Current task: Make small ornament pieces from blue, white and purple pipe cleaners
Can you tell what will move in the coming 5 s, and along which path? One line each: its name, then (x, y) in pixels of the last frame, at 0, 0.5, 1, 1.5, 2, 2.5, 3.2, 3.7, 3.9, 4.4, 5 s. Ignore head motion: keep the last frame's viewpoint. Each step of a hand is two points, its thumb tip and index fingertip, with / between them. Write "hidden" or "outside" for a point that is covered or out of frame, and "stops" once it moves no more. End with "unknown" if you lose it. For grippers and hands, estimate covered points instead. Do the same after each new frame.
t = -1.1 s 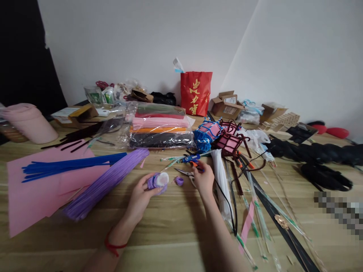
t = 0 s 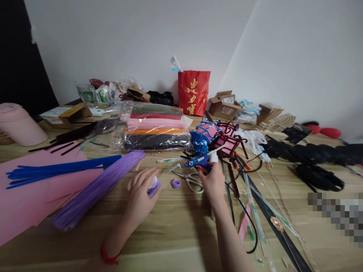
blue hot glue gun: (199, 162) (208, 161) (213, 166) (218, 168) (214, 171) (219, 179) (211, 178) (211, 180) (207, 182) (212, 183) (210, 192)
clear and green plastic wrapper strip: (174, 167) (181, 164) (186, 167) (188, 167) (181, 163) (170, 158) stops
left hand: (159, 185)/(159, 172) (175, 170)/(176, 175) (173, 173)/(173, 178) (170, 170)/(172, 175) (168, 158)/(169, 162) (160, 157)/(160, 160) (179, 187)/(177, 185) (176, 192)/(177, 191) (180, 196)/(178, 186) (176, 180)/(178, 174) (179, 184)/(181, 183)
right hand: (202, 169)/(208, 164) (206, 169)/(215, 163) (211, 172)/(218, 170) (214, 173)/(218, 177) (210, 179)/(214, 185) (214, 187)/(219, 194) (207, 186)/(211, 187) (207, 189)/(210, 191) (202, 190)/(206, 194) (206, 191)/(210, 195) (201, 196)/(202, 197)

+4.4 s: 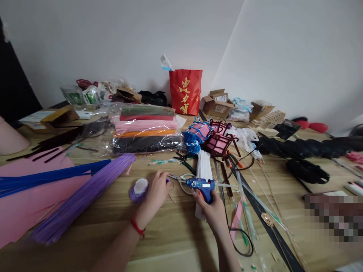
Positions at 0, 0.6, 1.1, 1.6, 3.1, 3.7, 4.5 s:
small purple pipe cleaner coil: (167, 180) (164, 189) (143, 190) (150, 191) (148, 192) (151, 194) (151, 195)
blue hot glue gun: (201, 186) (198, 196) (174, 200) (172, 200) (175, 201) (177, 201) (178, 201)
left hand: (168, 183)/(169, 177) (169, 188)/(172, 186) (129, 182)/(146, 175) (147, 191)/(152, 180) (145, 191)/(148, 188) (147, 195)/(151, 190) (147, 195)/(149, 188)
right hand: (196, 193)/(201, 196) (191, 199)/(193, 199) (170, 206)/(167, 210) (167, 203)/(163, 213) (171, 203)/(166, 218) (175, 205)/(171, 219) (176, 205)/(171, 220)

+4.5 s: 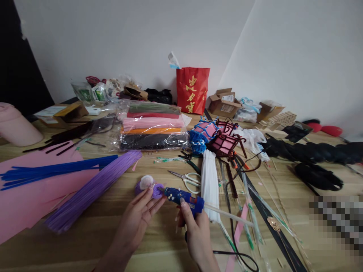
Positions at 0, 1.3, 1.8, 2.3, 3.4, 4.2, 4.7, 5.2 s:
purple and white tiered pipe cleaner ornament: (145, 185) (145, 185) (145, 185) (152, 189) (167, 189) (165, 193) (170, 191) (169, 191)
small purple pipe cleaner coil: (158, 191) (146, 181) (145, 181) (149, 183) (159, 179) (160, 182) hidden hidden
blue hot glue gun: (184, 199) (187, 174) (185, 174) (185, 178) stops
left hand: (153, 192)/(156, 185) (147, 187)/(150, 179) (147, 186)/(148, 179) (151, 187)/(149, 180) (158, 178)/(161, 173) (158, 179)/(160, 178) (160, 182)/(163, 177) (161, 184)/(164, 184)
right hand: (182, 202)/(177, 217) (187, 180)/(195, 172) (187, 180)/(193, 178) (156, 202)/(163, 181) unknown

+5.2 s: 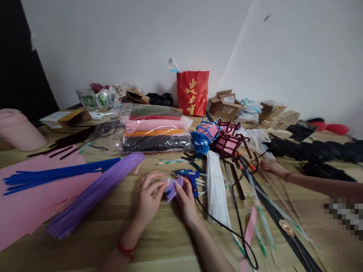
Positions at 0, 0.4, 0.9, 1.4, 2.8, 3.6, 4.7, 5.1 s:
purple and white tiered pipe cleaner ornament: (174, 188) (175, 187) (188, 182) (185, 183) (177, 191) (175, 188) (170, 199) (171, 206)
small purple pipe cleaner coil: hidden hidden hidden (145, 184) (167, 188) (164, 182) (167, 184) (170, 189)
left hand: (165, 185)/(168, 185) (163, 184)/(166, 187) (163, 185)/(165, 188) (144, 177)/(145, 169) (164, 188)/(167, 192) (162, 184)/(164, 176) (169, 186)/(170, 179) (173, 194)/(174, 185)
right hand: (179, 186)/(180, 179) (182, 184)/(181, 179) (200, 181)/(199, 178) (197, 180)/(197, 178) unknown

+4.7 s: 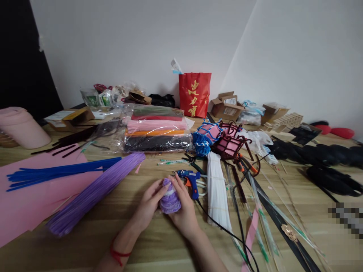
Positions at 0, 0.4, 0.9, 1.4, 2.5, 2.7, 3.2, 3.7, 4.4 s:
purple and white tiered pipe cleaner ornament: (170, 199) (171, 206) (179, 196) (179, 197) (172, 194) stops
small purple pipe cleaner coil: (167, 184) (170, 189) (181, 183) hidden hidden hidden hidden hidden hidden
left hand: (169, 186)/(171, 179) (173, 194)/(175, 185) (178, 210)/(175, 178) (175, 199)/(177, 183) (170, 194)/(172, 191) stops
right hand: (165, 206)/(171, 179) (167, 208)/(169, 184) (176, 197)/(181, 180) (176, 194)/(178, 187) (175, 193)/(170, 192) (173, 194)/(170, 190) (172, 198)/(169, 191) (173, 201)/(169, 190) (172, 202)/(169, 191)

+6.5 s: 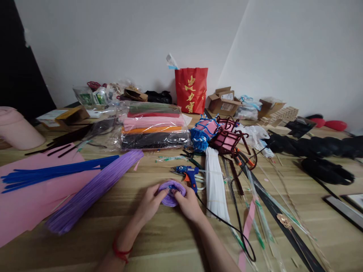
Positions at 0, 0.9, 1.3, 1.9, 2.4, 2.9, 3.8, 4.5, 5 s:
purple and white tiered pipe cleaner ornament: (171, 193) (173, 191) (172, 190) (167, 200) stops
left hand: (168, 190)/(173, 181) (171, 189)/(174, 187) (170, 185)/(173, 179) (167, 185)/(166, 176) (168, 186)/(168, 181) (170, 186)/(170, 183) (169, 188)/(171, 188) stops
right hand: (172, 192)/(168, 181) (175, 186)/(170, 187) (175, 185)/(173, 184) (176, 186)/(170, 183) (179, 185)/(170, 186) (180, 184)/(171, 188) (179, 188)/(168, 186) (177, 187)/(167, 186) (179, 185)/(169, 188)

